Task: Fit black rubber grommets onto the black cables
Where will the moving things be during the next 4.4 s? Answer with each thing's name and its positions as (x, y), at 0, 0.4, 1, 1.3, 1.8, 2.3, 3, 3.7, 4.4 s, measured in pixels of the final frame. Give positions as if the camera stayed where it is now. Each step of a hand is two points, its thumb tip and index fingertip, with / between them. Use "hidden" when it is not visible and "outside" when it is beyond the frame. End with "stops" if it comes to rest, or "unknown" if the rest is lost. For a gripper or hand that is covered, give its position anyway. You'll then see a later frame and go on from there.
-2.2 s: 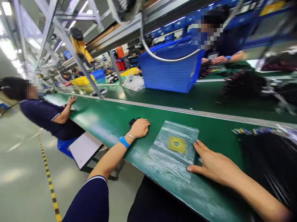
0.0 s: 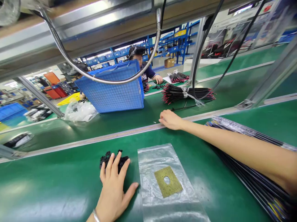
crumpled white plastic scrap: (180, 135) (172, 123) stops
plastic-wrapped cable bundle: (251, 133) (257, 135) (269, 140) outside outside stops
bunch of loose black cables: (251, 173) (251, 173) (251, 173) (251, 173) (251, 161) (256, 170) (252, 167) stops
black cable with colored wire ends: hidden hidden hidden hidden hidden hidden (259, 198) (234, 221) outside
left hand: (130, 180)/(131, 161) (130, 177)/(129, 161) (140, 185)/(142, 170) (138, 182)/(140, 167) (138, 179)/(139, 166) (137, 179)/(137, 166) (159, 193)/(160, 181) (153, 168)/(153, 165) (203, 184)/(197, 183)

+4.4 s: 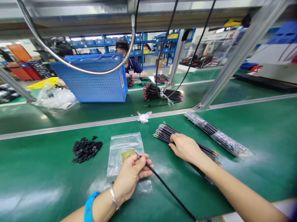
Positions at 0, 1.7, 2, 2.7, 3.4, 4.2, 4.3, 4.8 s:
bunch of loose black cables: (187, 147) (187, 147) (187, 147) (187, 147) (177, 147) (178, 145) (177, 142) (179, 139)
black cable with colored wire ends: (168, 188) (147, 181) (145, 180) (154, 187) (162, 192) (163, 194) (161, 195) (150, 165)
black cable with colored wire ends: hidden (151, 176) (150, 176) (196, 144) hidden hidden hidden hidden
left hand: (148, 155)/(147, 157) (133, 151)/(136, 150) (133, 151)/(136, 152) (137, 154)/(136, 154) (141, 156)/(139, 158) (146, 164)/(143, 167) (147, 165)/(144, 169) (142, 161)/(140, 163)

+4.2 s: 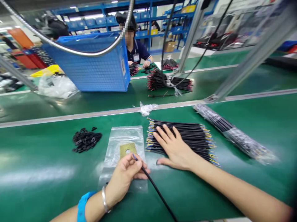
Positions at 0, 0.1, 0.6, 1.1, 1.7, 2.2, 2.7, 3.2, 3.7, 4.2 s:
bunch of loose black cables: (181, 140) (180, 137) (182, 134) stops
black cable with colored wire ends: (159, 193) (157, 194) (148, 161) (182, 158) (184, 156) (188, 156) (190, 156) (190, 155) (176, 163) (177, 166)
black rubber grommet: hidden hidden hidden hidden hidden (120, 152) (124, 153) (129, 154) (134, 154) (140, 164)
left hand: (143, 161)/(141, 163) (144, 162)/(141, 164) (139, 158)/(137, 158) (123, 148)/(124, 145) (96, 139)/(99, 136) (123, 154)/(122, 150) (132, 155)/(136, 152) (133, 158)/(138, 150) (134, 156)/(129, 148) (145, 172)/(139, 162)
right hand: (156, 162)/(153, 134) (159, 154)/(153, 133) (145, 163)/(141, 158) (150, 158)/(146, 155) (150, 152)/(146, 150) (150, 151)/(145, 150) (151, 151)/(147, 150) (154, 151)/(149, 149) (150, 160)/(146, 159) (153, 165)/(149, 165)

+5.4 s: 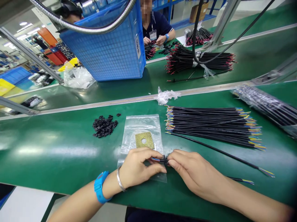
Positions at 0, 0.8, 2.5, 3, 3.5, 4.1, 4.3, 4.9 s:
black cable with colored wire ends: (202, 171) (202, 173) (180, 181) (217, 181) stops
black cable with colored wire ends: (218, 151) (218, 151) (218, 151) (217, 148) (216, 151) (211, 154) stops
black rubber grommet: (165, 161) (167, 164) (171, 177) stops
left hand: (167, 170)/(164, 158) (163, 166)/(166, 163) (171, 179)/(162, 171) (116, 123)/(116, 124) (147, 140)/(147, 138) (150, 144)/(151, 147) (151, 140)/(146, 144) (154, 147)/(148, 140)
right hand: (170, 160)/(173, 170) (172, 164)/(174, 173) (179, 179)/(179, 186) (182, 136)/(180, 138) (179, 136)/(178, 140) (176, 147)/(170, 147) (176, 147)/(169, 148) (180, 151)/(170, 152)

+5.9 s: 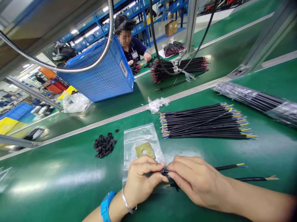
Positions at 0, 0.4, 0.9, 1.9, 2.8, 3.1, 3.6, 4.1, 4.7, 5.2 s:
black cable with colored wire ends: (200, 170) (202, 175) (214, 174) (215, 172) (212, 171) stops
black cable with colored wire ends: hidden hidden hidden hidden hidden hidden (207, 132) (205, 155) stops
black rubber grommet: (164, 171) (168, 172) (175, 175) (174, 174) (172, 171) stops
black rubber grommet: hidden hidden hidden hidden hidden hidden (145, 151) (147, 153) (150, 155) (151, 156)
left hand: (167, 176)/(167, 166) (172, 177)/(171, 165) (126, 143)/(124, 136) (175, 187)/(175, 187) (114, 142)/(114, 140) (118, 141)/(115, 139) (144, 152)/(144, 150) (149, 153)/(147, 147) (150, 155)/(146, 150) (154, 163)/(148, 154)
right hand: (174, 173)/(171, 177) (174, 170)/(176, 181) (181, 173)/(185, 179) (183, 187)/(188, 192) (182, 139)/(179, 137) (182, 135)/(182, 134) (184, 129)/(180, 129) (176, 156)/(171, 157) (176, 155)/(173, 157) (178, 156)/(174, 159)

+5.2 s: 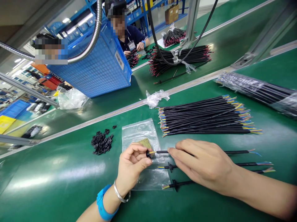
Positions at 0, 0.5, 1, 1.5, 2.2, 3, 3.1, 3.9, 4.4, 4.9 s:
black cable with colored wire ends: (204, 152) (196, 157) (199, 169) (208, 166) (210, 171) (207, 166) stops
black cable with colored wire ends: hidden hidden hidden hidden hidden hidden hidden (205, 132) (209, 135) (197, 150)
black rubber grommet: (148, 154) (155, 160) (163, 172) (169, 168) (171, 176) (173, 173) stops
black rubber grommet: hidden hidden hidden hidden hidden hidden hidden (110, 137) (139, 146) (150, 150)
left hand: (152, 160)/(145, 151) (161, 170)/(152, 152) (168, 181)/(166, 167) (164, 176)/(161, 152) (160, 185)/(164, 175) (118, 140)/(117, 135) (113, 139)/(112, 135) (115, 137)/(114, 134) (139, 148)/(141, 142) (150, 155)/(150, 156)
right hand: (176, 154)/(172, 156) (173, 161)/(169, 162) (173, 174)/(172, 178) (178, 170)/(179, 176) (178, 174)/(179, 183) (180, 135)/(176, 131) (181, 130)/(178, 126) (181, 132)/(181, 133) (181, 137)/(174, 136) (174, 152)/(167, 152)

